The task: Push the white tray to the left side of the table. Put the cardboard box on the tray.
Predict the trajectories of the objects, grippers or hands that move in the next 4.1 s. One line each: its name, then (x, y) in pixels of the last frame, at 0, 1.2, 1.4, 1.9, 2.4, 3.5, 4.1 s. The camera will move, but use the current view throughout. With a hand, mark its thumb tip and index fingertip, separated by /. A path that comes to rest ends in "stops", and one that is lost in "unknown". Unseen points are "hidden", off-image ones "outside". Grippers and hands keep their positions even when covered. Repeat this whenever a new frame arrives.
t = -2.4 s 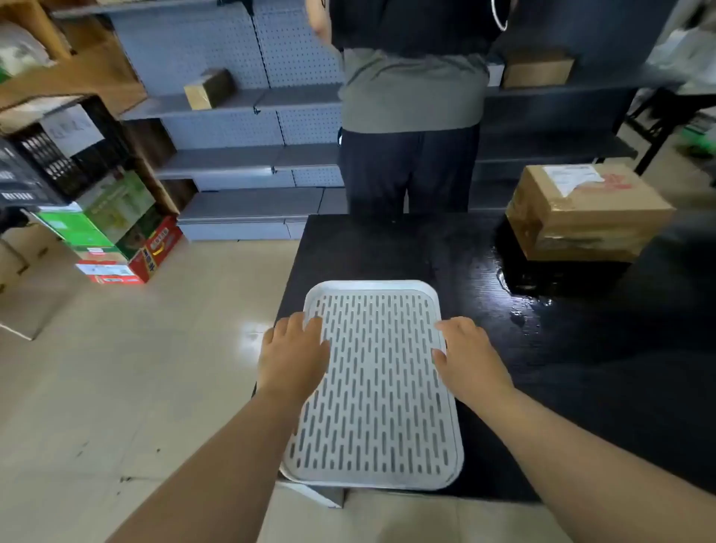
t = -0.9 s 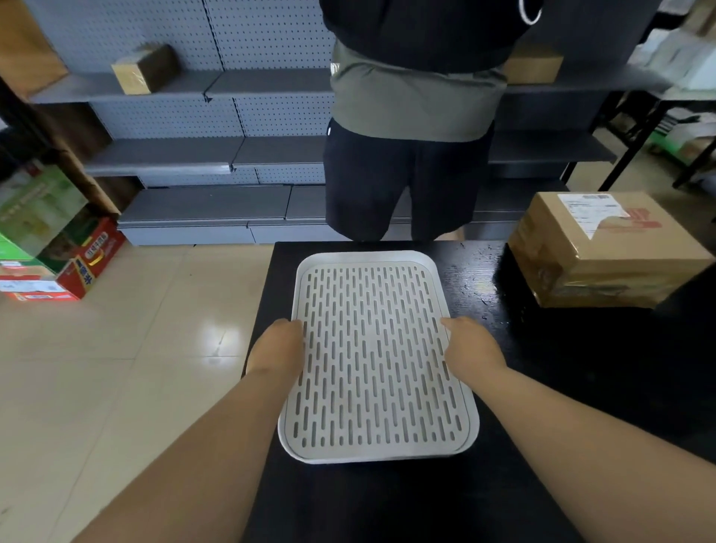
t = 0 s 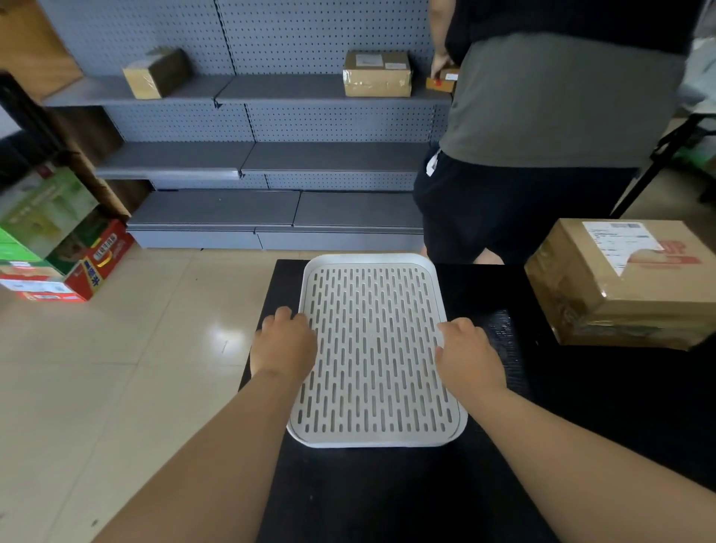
white slotted tray: (374, 345) (380, 358) stops
cardboard box with red print and white label: (629, 282) (629, 282) (629, 282) (629, 282) (629, 282) (641, 286) outside
left hand: (301, 326)/(300, 322) outside/(598, 542) outside outside (689, 360)/(646, 343) (608, 276)/(579, 280) outside/(643, 299)
right hand: (436, 339)/(436, 326) outside outside outside outside outside outside

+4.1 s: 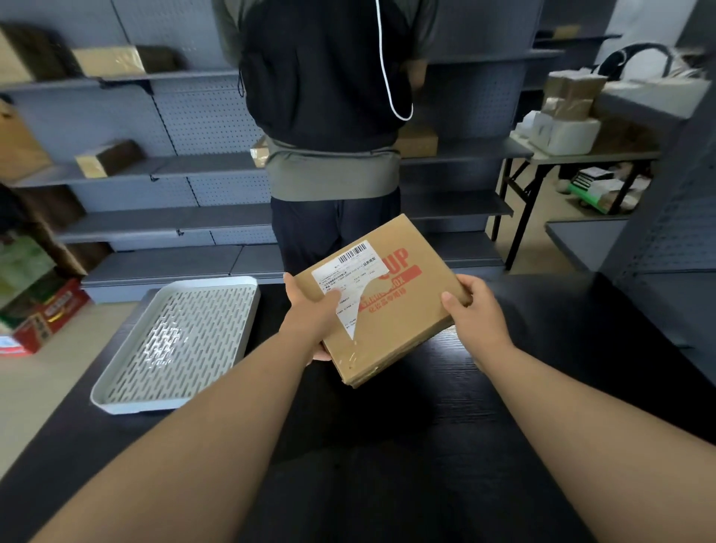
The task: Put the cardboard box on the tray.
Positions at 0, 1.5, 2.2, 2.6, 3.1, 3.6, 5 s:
cardboard box with red print and white label: (378, 299) (304, 294) (188, 292) (193, 302) (199, 308) (202, 306) (195, 301)
left hand: (336, 295)/(282, 275) (231, 335)/(205, 322) (109, 293)/(111, 292) (126, 294)/(125, 293) (134, 295)/(135, 293) (129, 294)/(136, 291) (319, 377)/(313, 349)
right hand: (446, 290)/(451, 276) (315, 304)/(350, 269) (186, 283)/(205, 275) (192, 287)/(204, 276) (202, 288)/(207, 278) (207, 286)/(212, 276) (396, 376)/(400, 357)

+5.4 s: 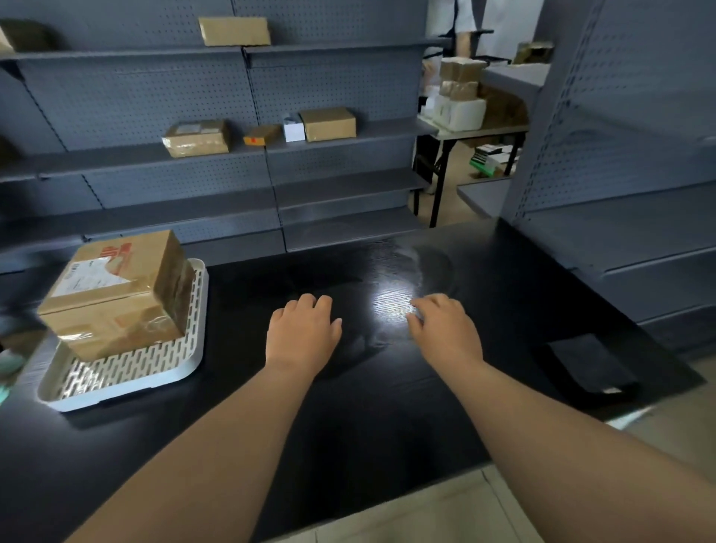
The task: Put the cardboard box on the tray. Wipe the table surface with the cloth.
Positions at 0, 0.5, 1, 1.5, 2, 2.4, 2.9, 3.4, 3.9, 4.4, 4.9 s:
dark gray folded cloth: (590, 366) (600, 360) (608, 356) (571, 343) (437, 320) (341, 295) (293, 304) (318, 292) (323, 300) (302, 267) (276, 260)
left hand: (339, 312)/(326, 294) (473, 313)/(455, 301) (534, 332)/(511, 320) (482, 332)/(459, 326) (343, 342)/(326, 336) (257, 331)/(247, 325) (254, 308)/(248, 304) (252, 306)/(246, 303) (265, 306)/(259, 304) (272, 305)/(266, 300) (271, 311)/(267, 300)
right hand: (410, 309)/(412, 298) (546, 313)/(540, 297) (577, 362)/(560, 342) (537, 360)/(522, 332) (415, 341)/(413, 317) (329, 314)/(333, 294) (290, 331)/(282, 311) (307, 312)/(308, 292) (316, 327)/(311, 304) (297, 289)/(295, 271) (276, 281)/(272, 265)

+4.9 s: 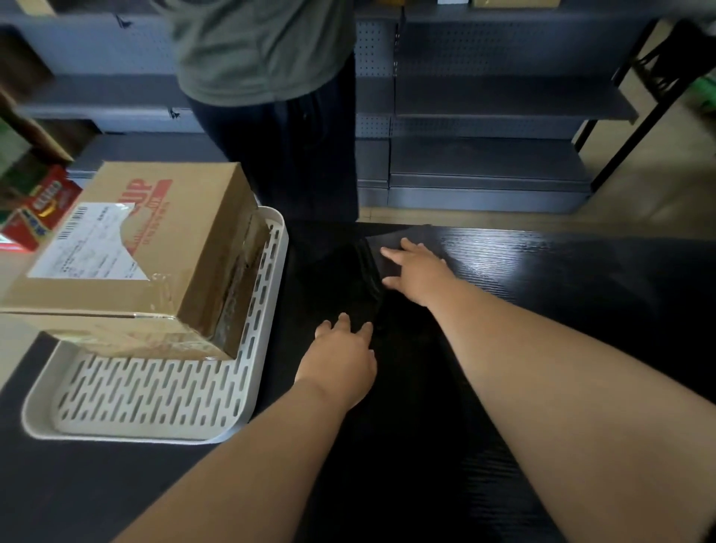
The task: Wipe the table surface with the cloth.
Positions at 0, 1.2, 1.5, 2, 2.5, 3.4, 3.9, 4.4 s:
dark gray folded cloth: (401, 264) (544, 306) (647, 285) (538, 287) (675, 313) outside (675, 466) (451, 464)
left hand: (371, 346)/(366, 313) (444, 357)/(445, 329) (506, 339)/(495, 318) (502, 339)/(489, 307) (503, 343)/(494, 309) (477, 428)/(464, 396) (425, 466)/(411, 441) (381, 428)/(367, 411)
right hand: (386, 277)/(384, 242) (517, 319)/(518, 277) (615, 290)/(625, 258) (528, 299)/(513, 260) (639, 317)/(644, 284) (701, 490)/(711, 447) (621, 463)/(634, 414) (434, 493)/(414, 432)

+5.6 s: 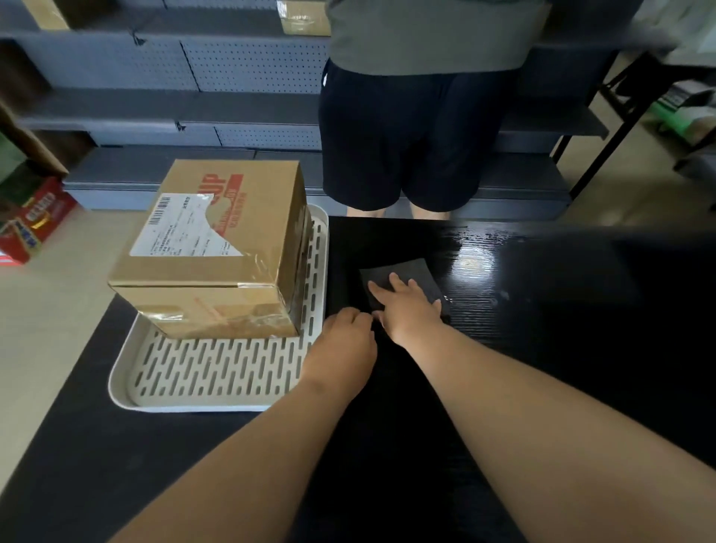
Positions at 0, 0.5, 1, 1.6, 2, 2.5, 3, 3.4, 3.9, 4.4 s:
dark gray folded cloth: (401, 291) (400, 244) (529, 258) (549, 309) (527, 348) (429, 424) (485, 401) (650, 399) (610, 329) (585, 254)
left hand: (367, 325)/(368, 313) (376, 322)/(371, 324) (368, 343)/(371, 309) (359, 341)/(368, 310) (366, 321)/(362, 313) (372, 340)/(368, 317) (410, 351)/(402, 328) (464, 377)/(448, 350) (518, 337)/(501, 312) (556, 314)/(528, 298)
right hand: (376, 309)/(369, 278) (377, 257)/(371, 231) (498, 259)/(511, 240) (521, 304)/(529, 282) (496, 352)/(495, 320) (420, 454)/(396, 411) (458, 423)/(459, 368) (617, 392)/(620, 357) (590, 342)/(580, 306) (572, 266)/(558, 237)

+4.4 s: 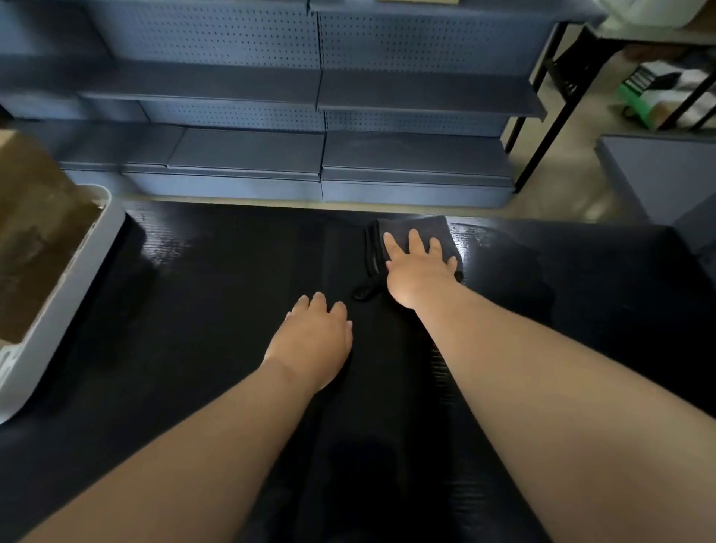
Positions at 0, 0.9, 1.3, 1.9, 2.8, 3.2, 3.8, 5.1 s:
dark gray folded cloth: (414, 249) (505, 292) (458, 391) (452, 427) (443, 430) (521, 367) (508, 259) (474, 318)
left hand: (344, 319)/(333, 299) (332, 325)/(335, 292) (314, 361)/(311, 334) (279, 384)/(278, 349) (306, 367)/(304, 330) (364, 348)/(360, 315) (382, 335)/(377, 304) (227, 352)/(226, 316)
right hand: (395, 261)/(390, 229) (479, 294)/(483, 265) (421, 400)/(428, 352) (413, 434)/(425, 378) (403, 441)/(415, 382) (482, 396)/(496, 324) (478, 283)/(484, 231) (440, 320)/(451, 290)

